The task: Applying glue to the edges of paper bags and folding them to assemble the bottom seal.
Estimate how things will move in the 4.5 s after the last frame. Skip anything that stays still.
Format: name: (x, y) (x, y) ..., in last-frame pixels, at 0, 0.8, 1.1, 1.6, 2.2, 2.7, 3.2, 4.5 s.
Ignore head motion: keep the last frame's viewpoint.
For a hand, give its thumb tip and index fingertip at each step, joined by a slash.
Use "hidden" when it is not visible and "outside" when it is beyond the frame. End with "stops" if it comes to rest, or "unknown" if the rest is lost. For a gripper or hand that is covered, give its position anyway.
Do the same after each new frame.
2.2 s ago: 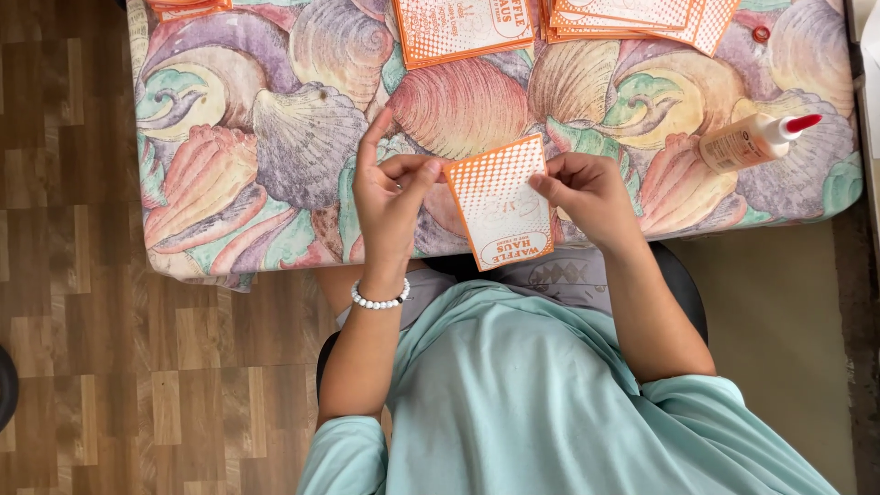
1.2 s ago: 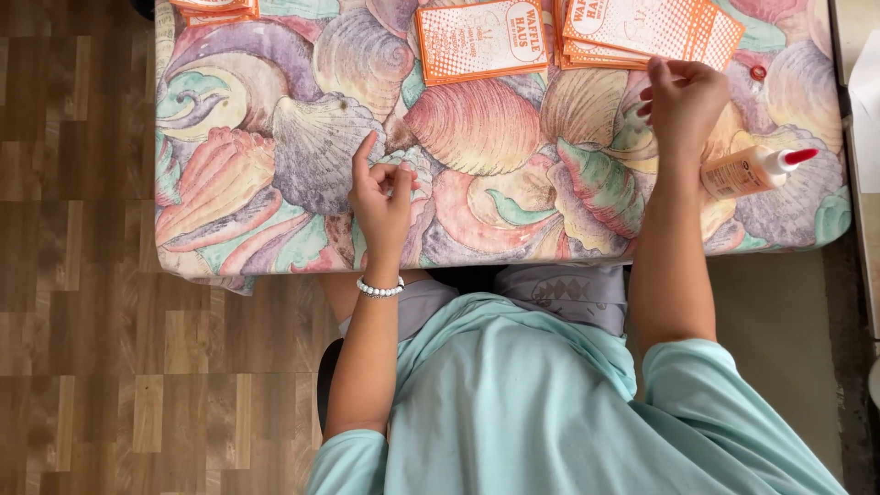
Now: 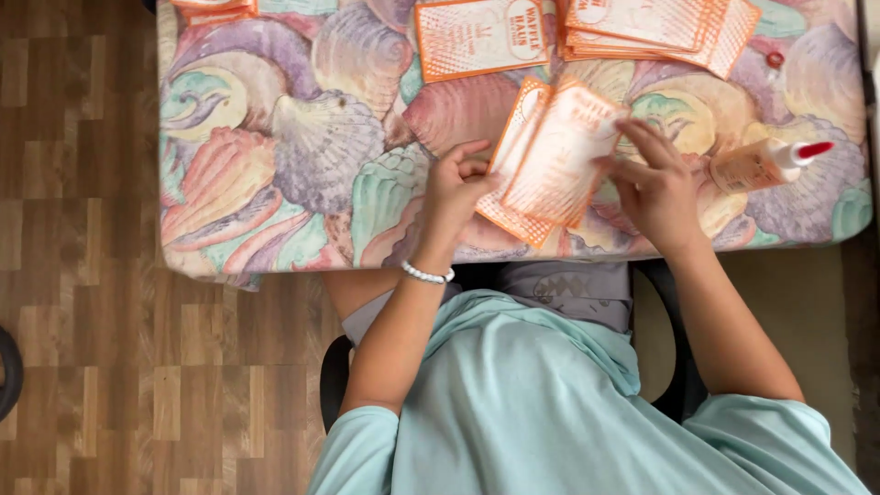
orange and white Waffle Haus paper bag: (564, 154) (658, 160) stops
orange and white Waffle Haus paper bag: (524, 159) (542, 169) stops
orange and white Waffle Haus paper bag: hidden (495, 157) (454, 181) (448, 180) stops
orange and white Waffle Haus paper bag: (481, 36) (481, 36) (481, 36) (472, 43) (342, 115) (368, 137) (381, 121) (298, 164)
left hand: (503, 177)/(486, 140) (496, 185)/(463, 151) (437, 187)/(398, 149) (439, 92)/(440, 81) (329, 161)/(330, 157) (347, 174)/(341, 177) (408, 196)/(396, 165) (308, 184)/(249, 142)
right hand: (608, 165)/(597, 161) (522, 244)/(539, 183) (541, 240)/(546, 203) (556, 218)/(566, 198) (475, 152)/(485, 107) (525, 191)/(529, 165) (436, 241)/(437, 206) (543, 212)/(552, 186)

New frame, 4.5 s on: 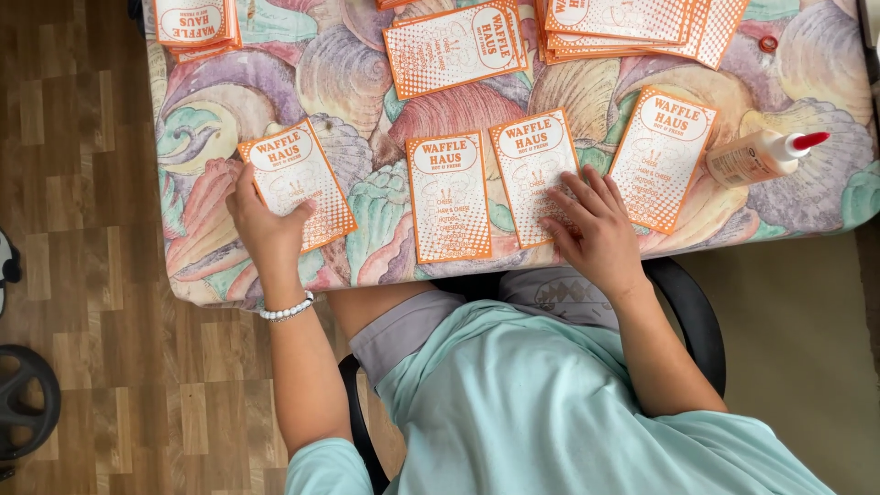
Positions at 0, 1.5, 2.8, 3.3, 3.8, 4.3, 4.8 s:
orange and white Waffle Haus paper bag: (297, 186) (310, 206) (326, 209) stops
orange and white Waffle Haus paper bag: (454, 48) (454, 48) (366, 143) (231, 207) (231, 211) (243, 214) (243, 214)
glue bottle with red nozzle: (758, 158) (758, 158) (758, 158) (758, 158) (758, 158) (758, 158) (810, 189)
left hand: (308, 204)/(249, 167) (361, 228)/(324, 201) (268, 242)/(275, 217) (205, 248)/(192, 234) (260, 233)/(231, 207) (527, 229)/(533, 208) (662, 217)/(658, 204)
right hand: (542, 219)/(549, 192) (621, 205)/(631, 177) (394, 160)/(384, 158) (450, 213)/(440, 201) (715, 173)/(726, 176) (713, 186)/(782, 194) (759, 199)/(792, 194)

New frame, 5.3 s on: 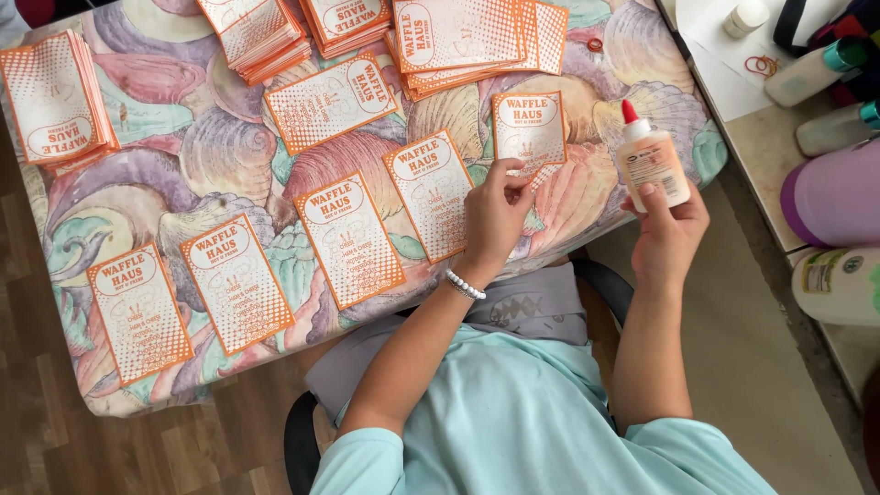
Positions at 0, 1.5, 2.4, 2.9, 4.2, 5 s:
orange and white Waffle Haus paper bag: (529, 144) (545, 159) (516, 175) (504, 168) (532, 216) (505, 240)
glue bottle with red nozzle: (649, 162) (615, 200) (608, 171) stops
left hand: (524, 188)/(521, 167) (541, 212)/(536, 213) (479, 208)/(460, 182) (454, 214)/(444, 183) (457, 261)/(439, 239) (471, 263)/(461, 249)
right hand: (643, 183)/(658, 174) (569, 202)/(591, 188) (596, 174)/(658, 148) (527, 211)/(574, 160) (532, 230)/(558, 203) (518, 249)/(547, 187)

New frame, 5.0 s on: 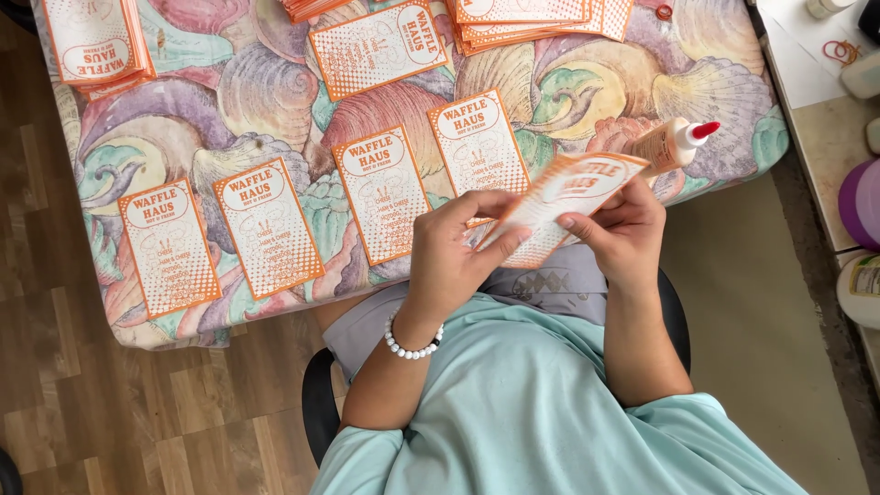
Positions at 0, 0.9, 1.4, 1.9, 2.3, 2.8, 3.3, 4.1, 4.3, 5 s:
orange and white Waffle Haus paper bag: (557, 206) (452, 159) (476, 165) (454, 141) outside outside stops
orange and white Waffle Haus paper bag: (378, 48) (378, 48) (378, 48) (378, 48) (382, 50) (373, 33) (527, 76) (606, 131) (608, 128) (614, 130)
glue bottle with red nozzle: (665, 146) (665, 146) (665, 146) (665, 146) (665, 146) (665, 146) (687, 143) (699, 143) (690, 133) (759, 158)
left hand: (523, 224)/(515, 209) (419, 160)/(421, 161) (421, 169)/(419, 178) (412, 155)/(394, 141) (369, 96)/(363, 62) (344, 57)/(345, 61) (535, 105)/(525, 95) (558, 174)/(545, 180) (562, 173)/(545, 171) (584, 152)/(600, 140)
right hand: (561, 219)/(600, 158) (519, 188)/(518, 185) (524, 168)/(547, 111) (518, 105)/(519, 96) (580, 10)/(571, 7) (605, 101)/(600, 91) (650, 135)/(669, 124) (661, 144)/(671, 132) (661, 137)/(669, 127) (741, 174)/(782, 137)

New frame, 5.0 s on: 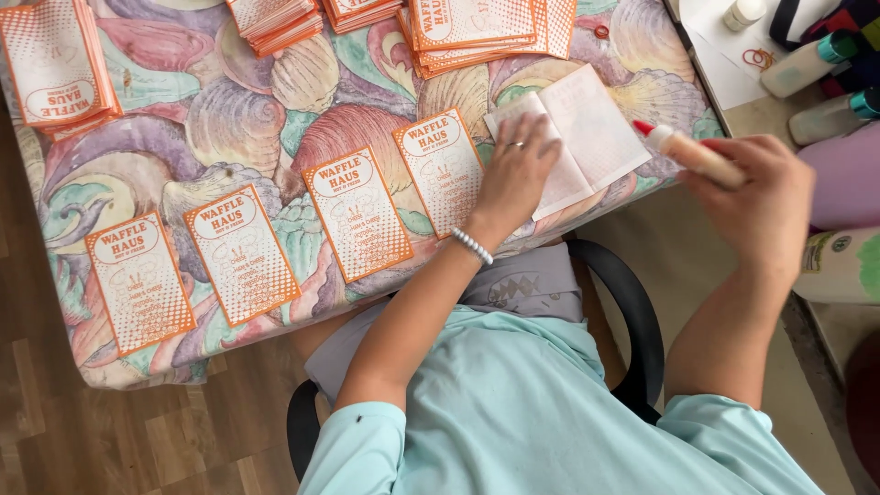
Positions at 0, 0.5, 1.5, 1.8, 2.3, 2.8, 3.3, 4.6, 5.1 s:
orange and white Waffle Haus paper bag: (567, 140) (580, 133) (579, 111) stops
glue bottle with red nozzle: (696, 157) (662, 153) (609, 147) (606, 144) (615, 164) (575, 164) (564, 169) (568, 168) (588, 163)
left hand: (543, 162)/(556, 151) (591, 149)/(613, 131) (529, 166)/(541, 174) (518, 182)/(526, 185) (509, 203)/(525, 186) stops

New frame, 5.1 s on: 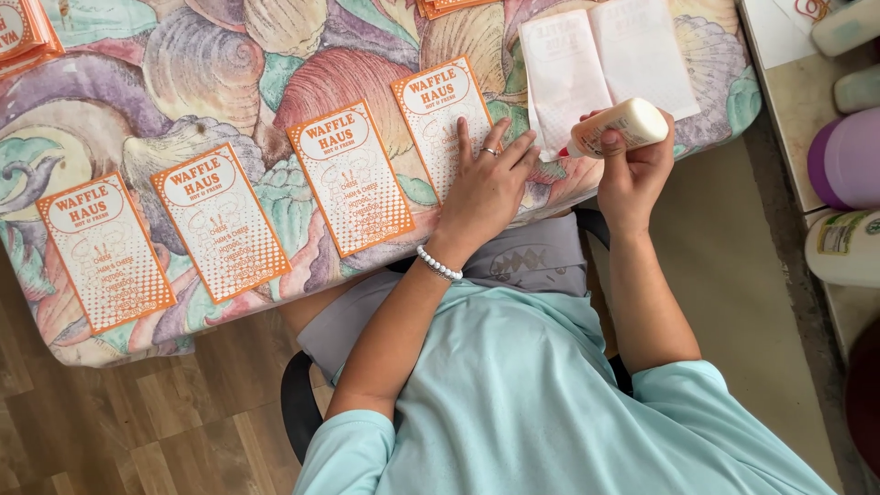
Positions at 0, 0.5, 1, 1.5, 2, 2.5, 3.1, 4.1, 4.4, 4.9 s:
orange and white Waffle Haus paper bag: (448, 128) (448, 128) (448, 128) (448, 128) (448, 128) (441, 103) (444, 110) stops
glue bottle with red nozzle: (616, 129) (658, 118) (700, 107) (741, 92) (775, 79) (680, 94) (593, 115) (669, 95) (696, 116) (671, 129)
left hand: (523, 172)/(539, 155) (528, 175)/(538, 150) (526, 176)/(539, 151) (526, 177)/(539, 150) (525, 175)/(540, 151) (543, 126)/(548, 112) (533, 140)/(527, 121) (522, 140)/(519, 136) (548, 149)/(547, 146) (559, 187)/(566, 162)
right hand: (607, 132)/(627, 111) (652, 118)/(670, 108) (697, 103)/(719, 90) (742, 85)/(768, 73) (778, 73)/(805, 61) (687, 94)/(704, 69) (589, 112)/(599, 92) (691, 81)/(679, 62) (727, 107)/(704, 94) (690, 123)/(687, 108)

